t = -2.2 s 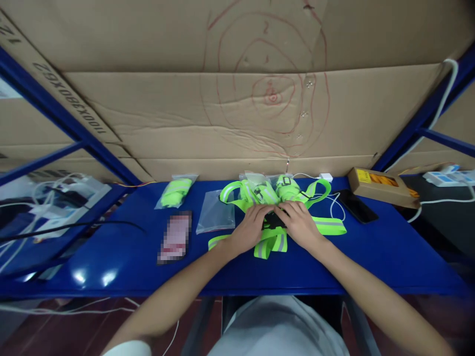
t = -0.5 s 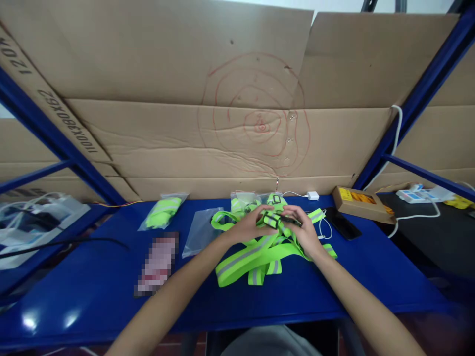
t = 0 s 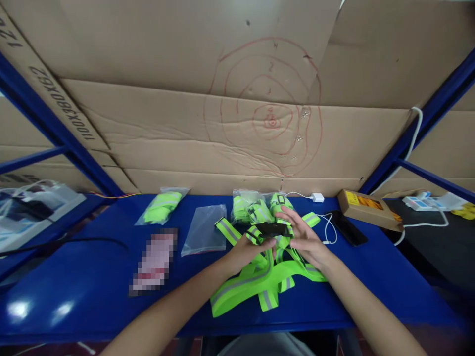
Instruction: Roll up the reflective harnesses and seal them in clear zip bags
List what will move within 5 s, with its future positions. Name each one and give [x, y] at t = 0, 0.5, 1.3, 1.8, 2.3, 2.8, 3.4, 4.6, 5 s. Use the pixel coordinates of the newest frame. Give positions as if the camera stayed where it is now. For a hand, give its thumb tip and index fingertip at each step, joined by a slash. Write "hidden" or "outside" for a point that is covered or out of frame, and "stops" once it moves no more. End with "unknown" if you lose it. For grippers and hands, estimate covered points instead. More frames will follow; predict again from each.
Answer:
neon green reflective harness: [267, 262] [269, 264] [265, 273] [265, 268] [263, 280] [263, 287] [267, 287] [275, 273] [274, 298]
left hand: [279, 241]/[280, 240] [282, 247]/[277, 233] [281, 254]/[276, 232] [268, 232]/[267, 229] unknown
right hand: [286, 241]/[280, 209] [272, 243]/[274, 245] [273, 244]/[272, 251] [278, 242]/[275, 240] [272, 256]/[266, 239] [277, 245]/[271, 240] [279, 233]/[276, 228] [275, 249]/[272, 247] [285, 242]/[283, 222]

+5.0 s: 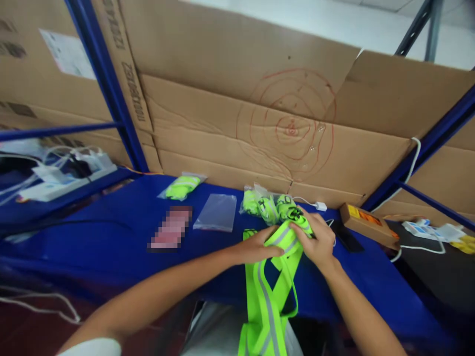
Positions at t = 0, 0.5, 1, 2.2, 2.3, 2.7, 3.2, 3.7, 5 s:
neon green reflective harness: [276, 274] [283, 246] [283, 245] [268, 250] [266, 250] [270, 252] [275, 244] [268, 262] [275, 262]
left hand: [289, 259]/[292, 235] [286, 262]/[295, 251] [284, 235]/[285, 228] [281, 233]/[285, 238] [282, 232]/[285, 239] [284, 237]/[279, 225] [286, 264]/[293, 253] [287, 255]/[293, 256] [289, 271]/[293, 275]
right hand: [292, 227]/[292, 210] [300, 205]/[298, 194] [287, 200]/[288, 188] [273, 203]/[273, 191] [273, 203]/[272, 192] [270, 205]/[274, 206] [273, 203]/[276, 211] [269, 213]/[272, 220] [286, 219]/[285, 223]

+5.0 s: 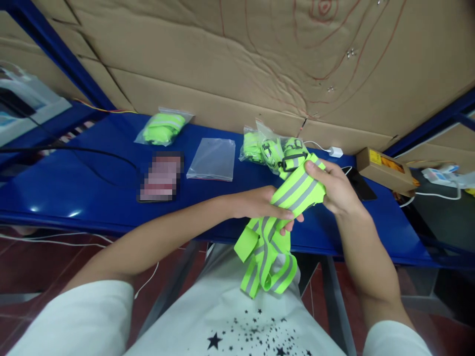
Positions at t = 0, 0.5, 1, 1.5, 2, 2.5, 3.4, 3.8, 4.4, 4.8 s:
neon green reflective harness: [282, 211] [274, 221] [273, 223] [275, 226] [266, 227] [274, 216] [285, 211] [292, 177] [293, 185] [286, 188]
left hand: [300, 222]/[302, 223] [298, 218]/[299, 222] [291, 212]/[294, 209] [282, 224]/[304, 208] [279, 219]/[292, 213] [295, 209]/[302, 206] [285, 228]/[296, 212] [291, 194]/[290, 163] [239, 228]/[241, 207] [241, 230]/[241, 207]
right hand: [301, 163]/[296, 168] [287, 171]/[285, 165] [269, 196]/[267, 171] [272, 191]/[267, 171] [267, 196]/[265, 175] [279, 181]/[275, 170] [315, 157]/[300, 159] [333, 132]/[323, 131] [341, 136]/[330, 135] [336, 140]/[320, 137]

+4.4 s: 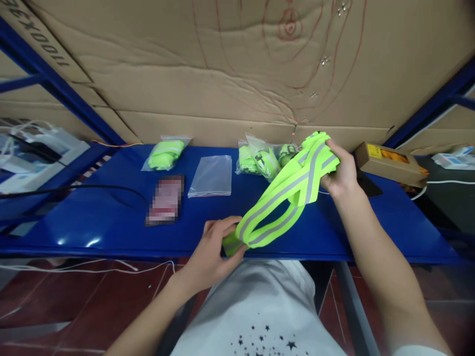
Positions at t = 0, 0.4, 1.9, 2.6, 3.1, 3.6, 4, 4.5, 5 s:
neon green reflective harness: [286, 193] [279, 197] [261, 216] [272, 217] [272, 204] [277, 204] [274, 201] [271, 204] [278, 198]
left hand: [239, 242]/[239, 220] [241, 244]/[239, 221] [289, 206]/[287, 200] [295, 215]/[297, 208] [288, 223]/[289, 222] [293, 223]/[291, 224] [291, 213]/[291, 214] [291, 212]/[293, 211] [286, 224]/[291, 215]
right hand: [326, 139]/[317, 139] [320, 144]/[306, 142] [271, 192]/[269, 164] [278, 175]/[282, 156] [284, 170]/[280, 179] [284, 168]/[278, 176] [293, 165]/[277, 170] [268, 192]/[268, 172] [283, 176]/[276, 176]

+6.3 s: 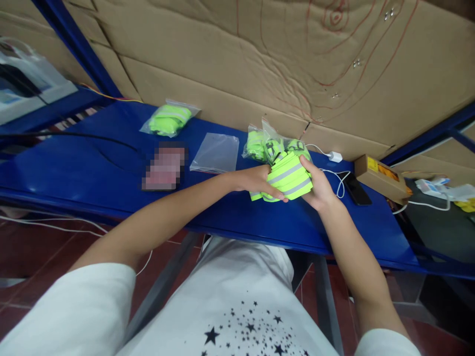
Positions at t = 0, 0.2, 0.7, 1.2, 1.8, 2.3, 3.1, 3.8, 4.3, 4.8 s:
neon green reflective harness: [286, 179] [286, 178] [285, 180] [290, 170] [298, 164] [300, 162] [292, 162] [289, 161] [273, 175] [294, 162]
clear plastic zip bag: [215, 153] [215, 153] [215, 153] [215, 153] [215, 153] [215, 153] [215, 153] [215, 153] [223, 175] [234, 182]
left hand: [286, 202]/[291, 193] [292, 202]/[293, 194] [295, 202]/[292, 197] [295, 180]/[273, 195] [290, 172]/[273, 167] [290, 164]/[282, 164] [294, 174]/[288, 162] [268, 166]/[280, 142] [247, 179]/[247, 174] [254, 209]/[272, 170]
right hand: [301, 153]/[283, 161] [306, 155]/[299, 159] [280, 178]/[285, 154] [293, 163]/[285, 158] [310, 151]/[297, 152] [311, 153]/[300, 152] [284, 171]/[287, 159] [280, 172]/[295, 144] [270, 187]/[269, 163] [295, 162]/[299, 151]

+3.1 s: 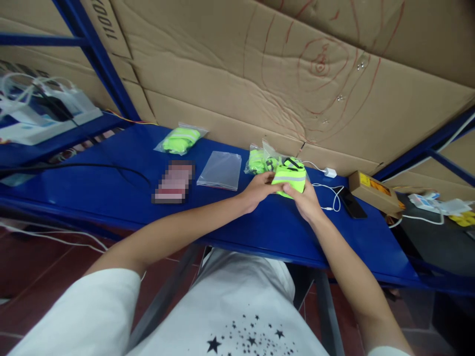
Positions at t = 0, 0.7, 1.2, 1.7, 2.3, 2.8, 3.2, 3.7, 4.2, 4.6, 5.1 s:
neon green reflective harness: [289, 177] [287, 176] [273, 189] [292, 178] [284, 191] [281, 193] [277, 191] [275, 188] [271, 187] [249, 185] [245, 185]
clear plastic zip bag: [220, 171] [220, 171] [228, 189] [239, 195] [234, 182] [248, 184] [244, 185] [240, 185] [241, 180] [246, 185] [243, 185]
left hand: [291, 188]/[286, 177] [268, 181]/[279, 160] [249, 193]/[249, 188] [256, 221]/[271, 184] [266, 205]/[277, 175] [276, 211]/[291, 177] [277, 207]/[288, 172] [276, 206]/[286, 169] [276, 196]/[288, 169] [278, 201]/[302, 184] [276, 199]/[296, 179]
right hand: [283, 185]/[285, 175] [279, 186]/[292, 162] [270, 200]/[269, 178] [292, 178]/[296, 168] [279, 192]/[282, 184] [277, 188]/[285, 182] [273, 191]/[277, 176] [270, 195]/[279, 177] [272, 190]/[274, 181] [272, 196]/[270, 199] [271, 196]/[264, 201]

